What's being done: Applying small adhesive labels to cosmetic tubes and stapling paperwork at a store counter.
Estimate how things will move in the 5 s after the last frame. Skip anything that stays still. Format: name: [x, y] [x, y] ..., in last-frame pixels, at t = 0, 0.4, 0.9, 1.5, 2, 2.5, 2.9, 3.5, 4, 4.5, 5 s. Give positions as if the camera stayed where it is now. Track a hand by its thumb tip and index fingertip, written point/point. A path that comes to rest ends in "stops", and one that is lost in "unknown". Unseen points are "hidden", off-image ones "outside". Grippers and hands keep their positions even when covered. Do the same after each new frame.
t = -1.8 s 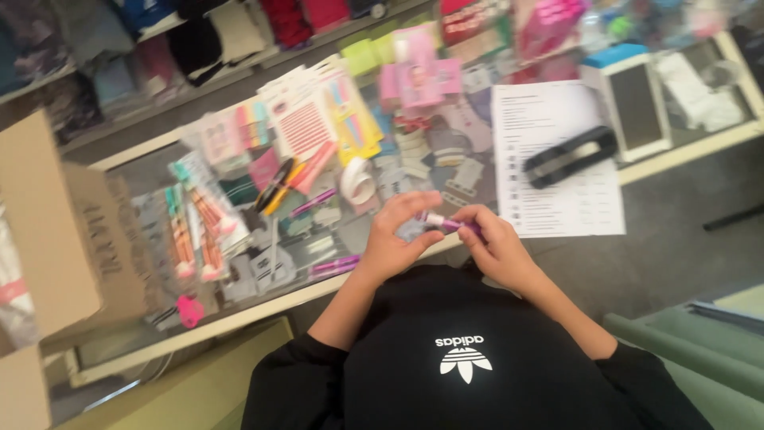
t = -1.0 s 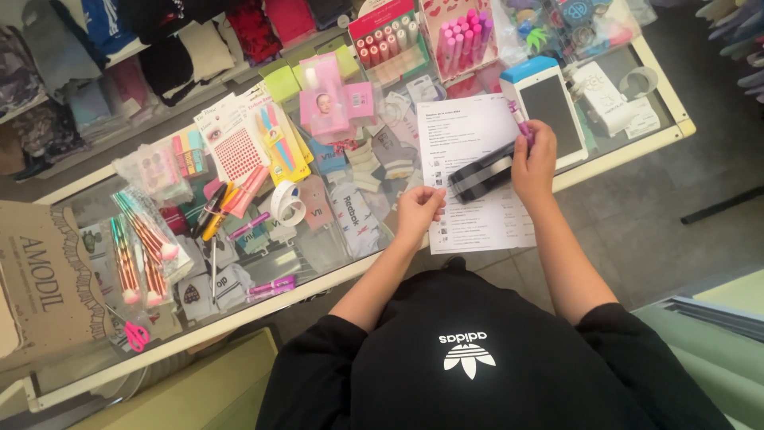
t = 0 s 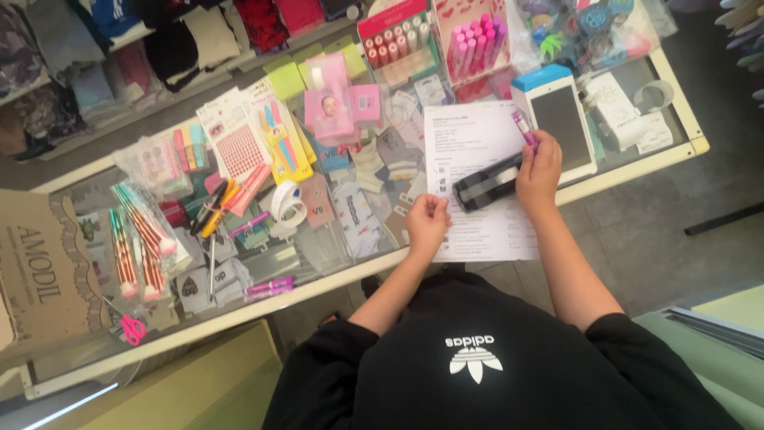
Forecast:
purple lip gloss tube: [526, 131] [493, 157] [409, 212] [348, 238] [316, 261] [272, 281] [278, 289] [329, 275] [426, 236] [572, 35] [503, 11]
left hand: [443, 201]/[441, 207] [438, 215]/[431, 213] [390, 223]/[378, 222] [323, 238]/[313, 240] [289, 261]/[279, 268] [263, 295]/[241, 265] [254, 285]/[251, 276] [308, 282]/[309, 269] [405, 238]/[412, 221] [433, 185]/[428, 154] [406, 196]/[404, 184]
right hand: [528, 145]/[532, 134] [500, 173]/[501, 159] [426, 220]/[421, 205] [366, 243]/[358, 231] [316, 255]/[325, 251] [275, 278]/[282, 275] [269, 285]/[280, 279] [335, 269]/[335, 266] [437, 241]/[431, 227] [560, 40]/[567, 36] [500, 4]/[500, 12]

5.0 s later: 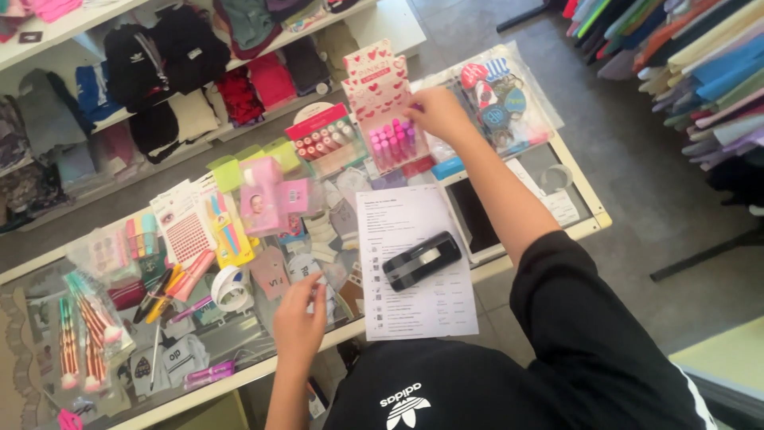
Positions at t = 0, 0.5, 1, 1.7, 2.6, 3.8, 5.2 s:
purple lip gloss tube: [211, 377] [211, 377] [211, 377] [214, 381] [176, 342] [145, 375] [177, 396]
purple lip gloss tube: [211, 370] [211, 370] [211, 370] [218, 370] [193, 325] [184, 332] [184, 332]
white label roll: [229, 289] [229, 289] [229, 289] [229, 289] [231, 294] [229, 308] [225, 312]
left hand: [321, 290]/[322, 277] [323, 290]/[323, 279] [288, 315]/[289, 307] [175, 408]/[176, 391] [186, 361]/[168, 353] [200, 360]/[190, 343] [161, 386]/[162, 382]
right hand: [405, 111]/[407, 116] [402, 116]/[414, 121] [386, 124]/[396, 123] unknown

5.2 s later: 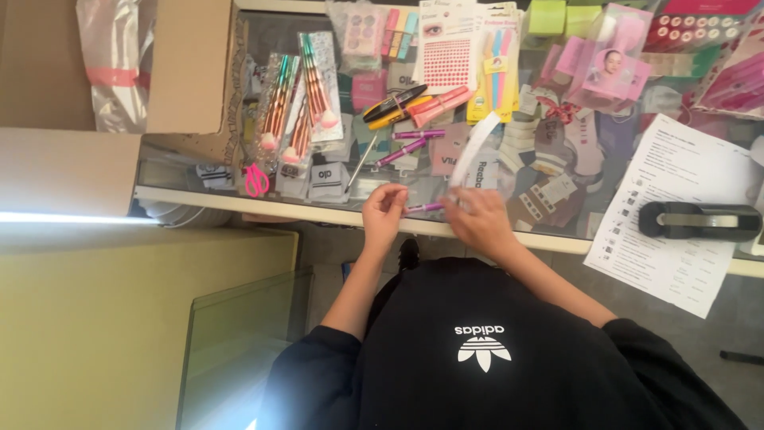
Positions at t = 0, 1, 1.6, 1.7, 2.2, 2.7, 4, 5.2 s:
purple lip gloss tube: [426, 207] [464, 219] [483, 221] [486, 220] [527, 233] [602, 244] outside outside
left hand: [405, 190]/[405, 187] [429, 217]/[441, 218] [441, 212]/[458, 212] [445, 208]/[461, 209] [503, 223]/[508, 216] [572, 236]/[578, 223] [688, 222]/[687, 219] [653, 223]/[647, 203]
right hand: [449, 209]/[444, 200] [486, 239]/[483, 216] [509, 235]/[493, 225] [512, 235]/[496, 224] [539, 249]/[526, 232] [617, 256]/[591, 245] outside [763, 236]/outside

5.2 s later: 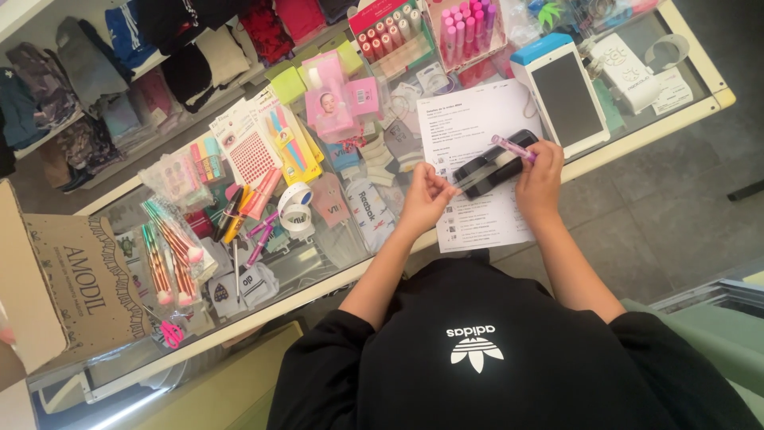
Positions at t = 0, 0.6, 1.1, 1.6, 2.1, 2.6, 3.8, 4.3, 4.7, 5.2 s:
purple lip gloss tube: [513, 148] [520, 144] [512, 148] [433, 192] [389, 221] [372, 232] [291, 269] [278, 282] [289, 273] [353, 244]
left hand: [452, 189]/[434, 178] [454, 190]/[440, 179] [448, 194]/[432, 181] [400, 215]/[395, 188] [365, 231]/[361, 209] [352, 235]/[349, 218] [276, 272]/[254, 246] [256, 278]/[239, 259] [264, 265]/[254, 244] [322, 233]/[316, 211]
right hand: [525, 154]/[530, 152] [524, 154]/[529, 151] [519, 154]/[525, 154] [457, 198]/[450, 183] [408, 228]/[407, 213] [387, 240]/[387, 228] [317, 276]/[310, 265] [294, 289]/[291, 274] [305, 283]/[303, 268] [362, 253]/[359, 234]

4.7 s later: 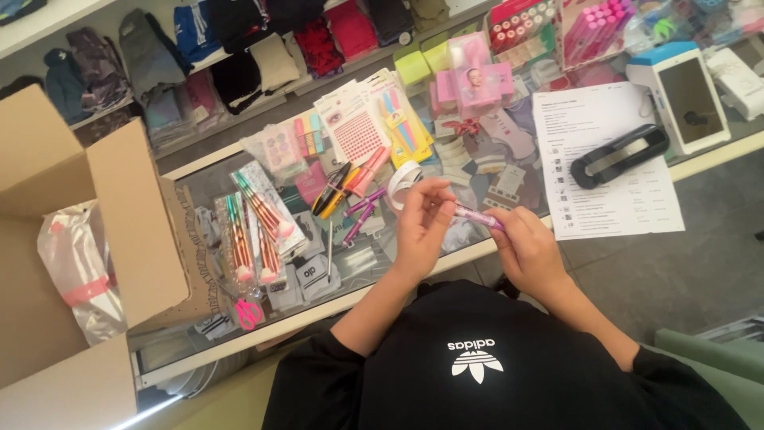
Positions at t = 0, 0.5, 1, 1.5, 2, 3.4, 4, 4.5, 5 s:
purple lip gloss tube: [476, 216] [526, 198] outside [638, 11] hidden hidden hidden hidden hidden
white label roll: [403, 185] [403, 185] [403, 185] [403, 185] [403, 185] [410, 185] [416, 183] [421, 178] [424, 179]
left hand: [455, 205]/[443, 184] [488, 188]/[480, 168] [525, 195]/[510, 173] [521, 188]/[512, 180] [515, 196]/[509, 192] [399, 202]/[397, 198] [406, 211]/[400, 199] [416, 208]/[412, 194] [418, 200]/[418, 200]
right hand: [491, 229]/[485, 215] [544, 205]/[538, 187] outside [635, 8]/[641, 16] [625, 17]/[633, 25] [409, 205]/[410, 202] [413, 206]/[431, 170] [421, 207]/[417, 194] [431, 208]/[423, 194]

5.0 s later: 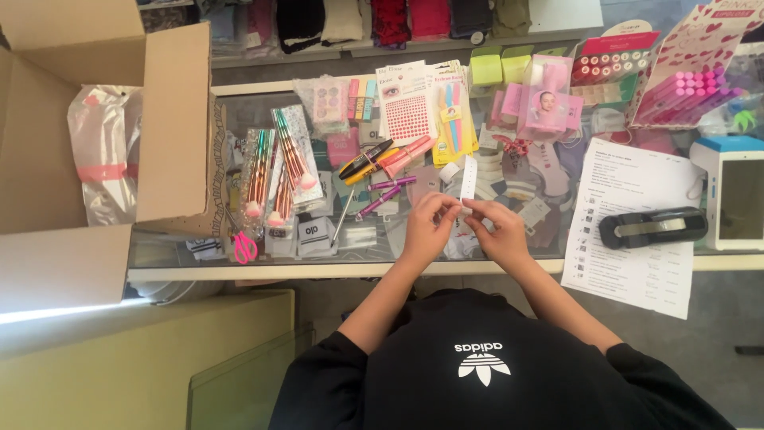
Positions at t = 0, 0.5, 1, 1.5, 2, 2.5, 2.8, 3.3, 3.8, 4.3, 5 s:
purple lip gloss tube: [380, 202] [380, 202] [373, 204] [418, 231] [427, 250] [453, 263] [472, 268] [530, 276] [580, 277] [621, 272] [648, 273]
white label roll: [468, 185] [442, 195] [441, 186] stops
small white adhesive label: hidden hidden [318, 246] [346, 249] [377, 254] [417, 259] [444, 270] [507, 275] [564, 273] [620, 271] [680, 281]
left hand: [459, 205]/[459, 205] [383, 216]/[383, 214] [313, 242]/[314, 240] [337, 248]/[340, 247] [358, 257]/[374, 254] [395, 271]/[410, 266] [421, 283]/[441, 275] [482, 281]/[506, 276] [585, 284]/[591, 274] [635, 279]/[640, 262] [685, 285]/[690, 274]
right hand: [465, 216]/[464, 200] [456, 219]/[451, 202] [378, 204]/[376, 200] [420, 249]/[413, 233] [424, 260]/[423, 242] [450, 271]/[449, 254] [476, 280]/[473, 264] [532, 287]/[530, 272] [585, 286]/[585, 269] [643, 284]/[642, 269] [688, 282]/[695, 277]

